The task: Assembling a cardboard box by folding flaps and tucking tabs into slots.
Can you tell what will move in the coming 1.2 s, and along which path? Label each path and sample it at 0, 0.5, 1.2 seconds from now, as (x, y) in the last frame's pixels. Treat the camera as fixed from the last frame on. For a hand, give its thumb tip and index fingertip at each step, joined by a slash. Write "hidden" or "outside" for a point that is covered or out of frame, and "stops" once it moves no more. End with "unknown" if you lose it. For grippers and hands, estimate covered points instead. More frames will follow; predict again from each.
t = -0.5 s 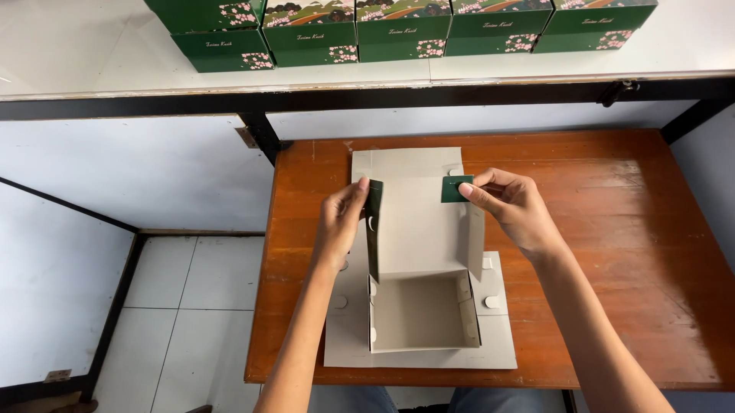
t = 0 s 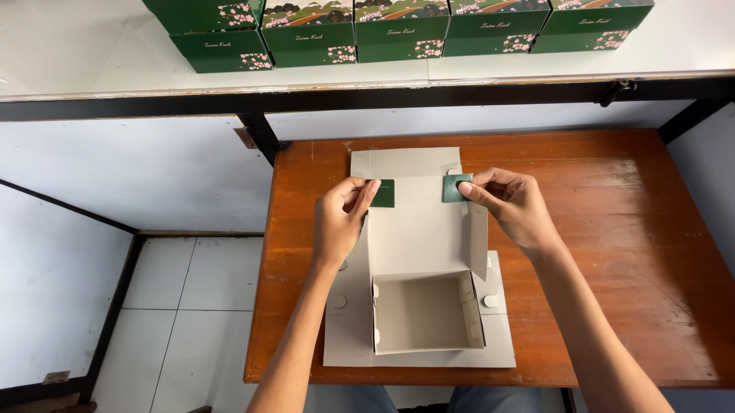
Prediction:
left hand: (376, 185)/(377, 198) (391, 233)/(370, 171) (401, 241)/(389, 206)
right hand: (462, 187)/(465, 190) (488, 191)/(470, 183) (480, 233)/(464, 209)

